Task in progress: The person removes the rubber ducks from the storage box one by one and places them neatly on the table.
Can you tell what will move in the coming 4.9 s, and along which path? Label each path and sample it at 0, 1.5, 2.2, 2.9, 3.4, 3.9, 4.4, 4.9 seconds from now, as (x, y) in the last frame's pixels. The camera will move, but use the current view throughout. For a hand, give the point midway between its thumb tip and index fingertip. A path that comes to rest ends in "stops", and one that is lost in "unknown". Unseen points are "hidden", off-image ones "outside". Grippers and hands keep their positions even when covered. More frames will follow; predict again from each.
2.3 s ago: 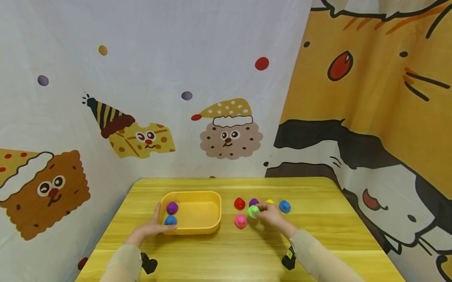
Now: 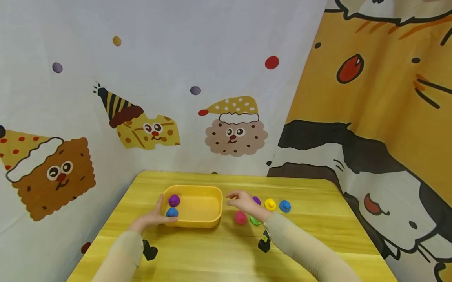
blue rubber duck: (172, 213) (172, 213) (172, 213) (172, 213) (174, 213) (178, 213) (184, 210) (194, 207)
right hand: (227, 201) (178, 206) (174, 212) (173, 214) (175, 217) (178, 217) (185, 212) (195, 208)

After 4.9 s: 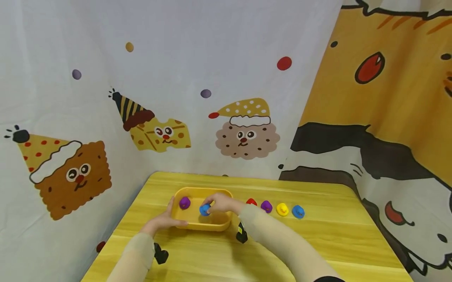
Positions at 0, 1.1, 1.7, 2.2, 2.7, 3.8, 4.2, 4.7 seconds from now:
blue rubber duck: (205, 210) (230, 204) (246, 204) (260, 206) (273, 209) (284, 221) (284, 224) (284, 227)
right hand: (206, 211) (230, 204) (246, 204) (261, 206) (274, 209) (286, 220) (287, 225) (286, 227)

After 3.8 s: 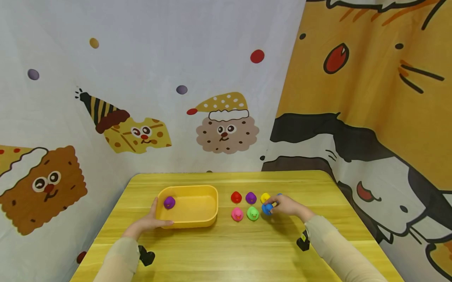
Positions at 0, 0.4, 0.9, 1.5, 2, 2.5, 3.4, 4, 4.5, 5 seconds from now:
right hand: (269, 209) (270, 213) (270, 215) (270, 216) (270, 215) (264, 205) (233, 197) (215, 193) (200, 192) (186, 195)

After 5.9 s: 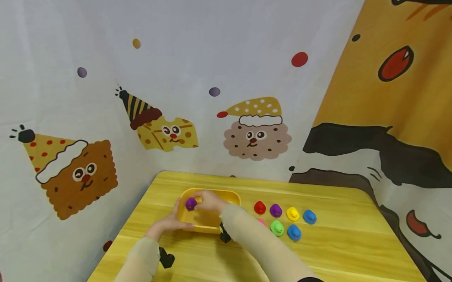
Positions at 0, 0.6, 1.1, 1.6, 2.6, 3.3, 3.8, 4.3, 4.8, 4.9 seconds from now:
purple rubber duck: (191, 204) (191, 204) (191, 205) (190, 205) (192, 205) (194, 202) (201, 200) (205, 201) (210, 202) (211, 202)
right hand: (194, 204) (190, 204) (190, 205) (190, 208) (193, 209) (195, 205) (200, 204) (205, 205) (210, 205) (211, 205)

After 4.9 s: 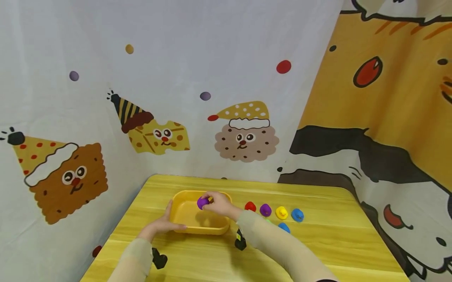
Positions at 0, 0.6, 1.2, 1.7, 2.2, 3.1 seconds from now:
purple rubber duck: (203, 203) (214, 203) (231, 203) (247, 201) (266, 201) (291, 217)
right hand: (202, 206) (213, 206) (230, 205) (247, 202) (266, 203) (292, 217)

